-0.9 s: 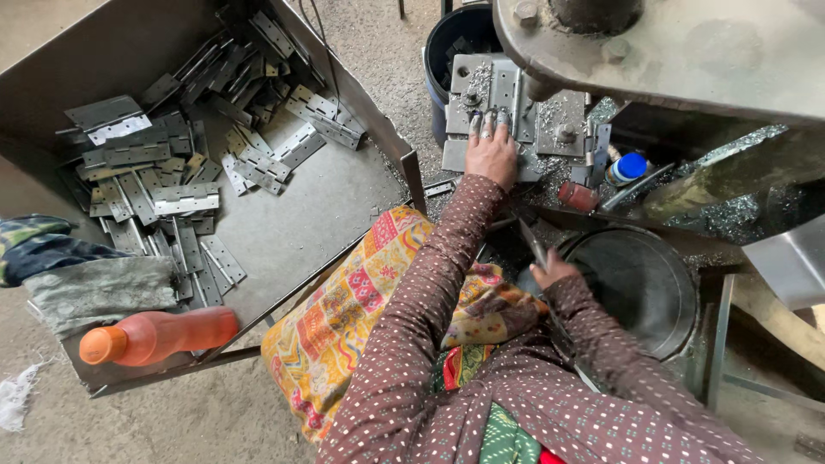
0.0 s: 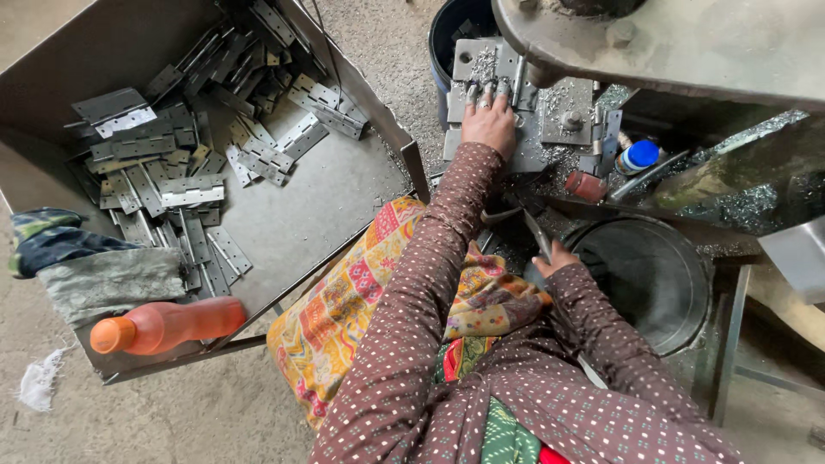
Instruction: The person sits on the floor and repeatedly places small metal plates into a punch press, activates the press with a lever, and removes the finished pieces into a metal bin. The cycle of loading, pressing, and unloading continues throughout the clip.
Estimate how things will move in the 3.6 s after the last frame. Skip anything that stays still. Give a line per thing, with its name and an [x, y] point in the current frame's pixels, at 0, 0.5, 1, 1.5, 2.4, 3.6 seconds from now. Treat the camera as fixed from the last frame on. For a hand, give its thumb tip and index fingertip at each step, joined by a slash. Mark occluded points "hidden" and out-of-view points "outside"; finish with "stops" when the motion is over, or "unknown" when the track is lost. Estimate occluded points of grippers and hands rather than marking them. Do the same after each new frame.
steel hinge with holes: [517, 84] [523, 166] [475, 124] [502, 140] [516, 127] [513, 124]
left hand: [506, 118]/[505, 109] [514, 193]/[514, 178] [513, 155]/[506, 135] [506, 173]/[490, 152] [504, 163]/[499, 148] [503, 162]/[497, 151]
right hand: [532, 258]/[549, 247] [557, 229]/[574, 215] [555, 230]/[567, 218] [557, 231]/[565, 222] [537, 249]/[559, 234] [534, 248]/[556, 233]

